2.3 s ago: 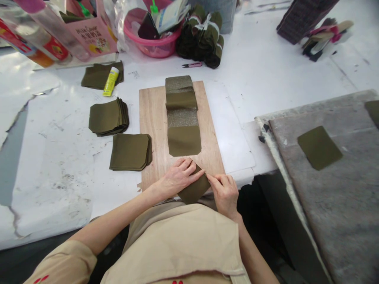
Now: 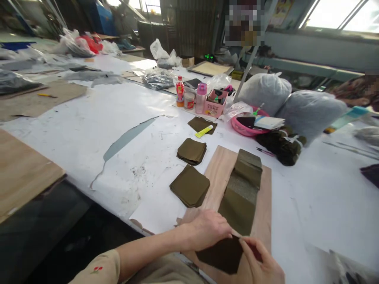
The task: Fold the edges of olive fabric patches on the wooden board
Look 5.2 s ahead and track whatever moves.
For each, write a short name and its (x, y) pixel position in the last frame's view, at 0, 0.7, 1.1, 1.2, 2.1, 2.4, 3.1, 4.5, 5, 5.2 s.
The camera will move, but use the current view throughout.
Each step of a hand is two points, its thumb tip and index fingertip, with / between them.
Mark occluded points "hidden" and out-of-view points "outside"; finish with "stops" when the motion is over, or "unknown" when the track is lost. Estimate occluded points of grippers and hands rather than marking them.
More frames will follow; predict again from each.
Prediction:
olive fabric patch with folded edge: (221, 252) (190, 189) (190, 189) (190, 188) hidden hidden hidden hidden hidden hidden
stack of folded olive patches: (190, 186) (190, 186) (190, 186) (189, 191) (186, 178) (184, 181) (185, 177) (181, 188) stops
left hand: (230, 237)/(225, 234) (181, 174)/(184, 174) (181, 175)/(183, 176) (181, 175)/(182, 174) (181, 180)/(182, 174) (182, 182)/(181, 175) (181, 180)/(183, 175) (174, 172)/(181, 176) stops
right hand: (239, 233)/(237, 233) (199, 180)/(202, 171) (192, 178)/(199, 173) (191, 179)/(197, 176) (186, 182)/(194, 171) (186, 186)/(192, 176) (185, 180)/(187, 177) (190, 182)/(197, 178) (190, 178)/(193, 180) (190, 178)/(193, 180)

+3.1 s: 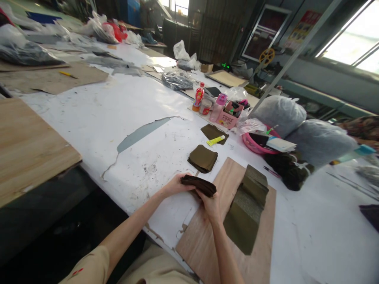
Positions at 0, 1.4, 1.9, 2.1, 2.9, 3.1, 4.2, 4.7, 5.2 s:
stack of folded olive patches: (198, 185) (192, 196) (190, 195) (190, 195) (201, 169) (205, 157) stops
left hand: (195, 188)/(195, 182) (188, 179)/(192, 182) (186, 178)/(192, 183) (185, 177)/(192, 183) (203, 159)/(203, 157) (205, 146)/(204, 145) (207, 154)/(206, 145) (240, 224)/(243, 224) (241, 199)/(244, 197)
right hand: (198, 189)/(199, 185) (202, 191)/(207, 187) (202, 187)/(204, 189) (202, 187)/(203, 189) (214, 166)/(218, 162) (217, 153)/(220, 152) unknown

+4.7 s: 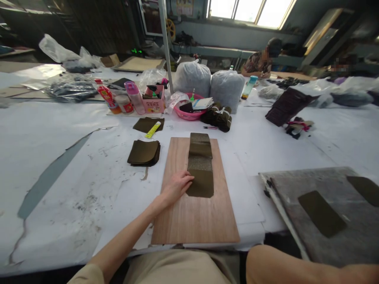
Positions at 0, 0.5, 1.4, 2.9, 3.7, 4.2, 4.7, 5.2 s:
fanned bunch of olive patches: (200, 177) (200, 177) (199, 176) (199, 180) (195, 187) (198, 190) (200, 191) (201, 191)
left hand: (190, 181)/(194, 180) (188, 163)/(191, 160) (192, 153)/(192, 147) (190, 164)/(193, 154) (191, 173)/(193, 159) (198, 179)/(198, 164) (201, 181)/(201, 166) (203, 185)/(203, 167)

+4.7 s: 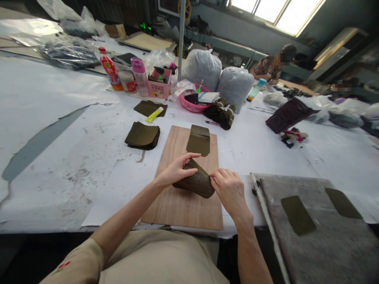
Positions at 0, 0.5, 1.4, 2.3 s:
fanned bunch of olive patches: (195, 180) (196, 180) (193, 189) (192, 190)
single olive fabric patch: hidden hidden (224, 169) (225, 186)
left hand: (200, 170)/(201, 156) (200, 173)/(202, 157) (194, 182)/(200, 166) (194, 182)/(199, 167)
right hand: (213, 177)/(212, 179) (216, 177)/(215, 181) (238, 175)/(238, 177) (239, 194)/(236, 190)

